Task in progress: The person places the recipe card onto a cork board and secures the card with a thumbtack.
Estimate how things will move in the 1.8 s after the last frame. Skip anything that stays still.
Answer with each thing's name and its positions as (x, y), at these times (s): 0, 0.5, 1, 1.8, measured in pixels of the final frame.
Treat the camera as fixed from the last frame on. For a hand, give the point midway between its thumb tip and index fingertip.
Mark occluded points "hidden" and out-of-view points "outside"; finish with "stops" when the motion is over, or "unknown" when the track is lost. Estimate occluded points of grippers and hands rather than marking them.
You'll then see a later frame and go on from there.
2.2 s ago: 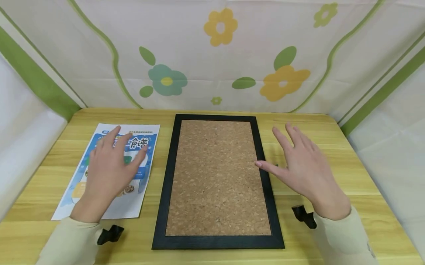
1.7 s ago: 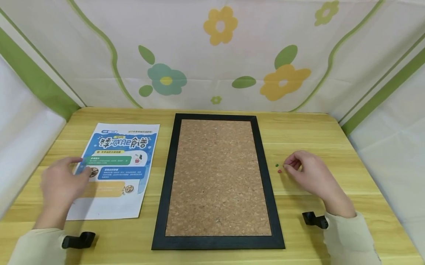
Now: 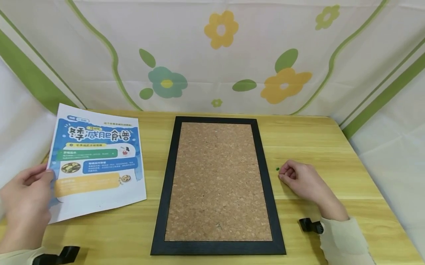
colorful printed recipe card: (98, 160) (106, 149) (102, 140) (166, 154)
left hand: (44, 167) (53, 156) (54, 158) (129, 161)
right hand: (281, 177) (280, 177) (252, 157) (252, 158)

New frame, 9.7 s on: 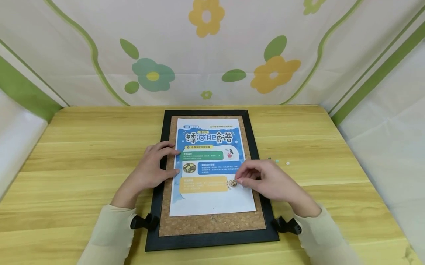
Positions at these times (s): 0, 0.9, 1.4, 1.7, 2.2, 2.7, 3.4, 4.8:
pinkish-red thumbtack: (236, 181) (213, 202) (213, 202) (215, 202) (216, 206) stops
right hand: (238, 182) (214, 205) (213, 204) (215, 205) (216, 208) stops

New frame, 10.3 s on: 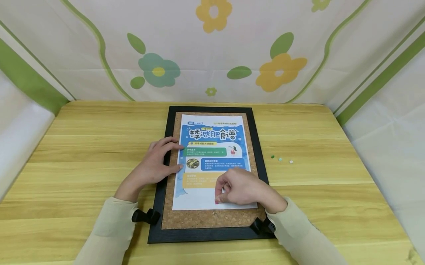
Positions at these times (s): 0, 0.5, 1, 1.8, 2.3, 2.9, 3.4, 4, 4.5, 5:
right hand: (217, 202) (217, 203) (216, 202) (217, 202) (217, 202) (217, 200) (258, 158) (276, 157) stops

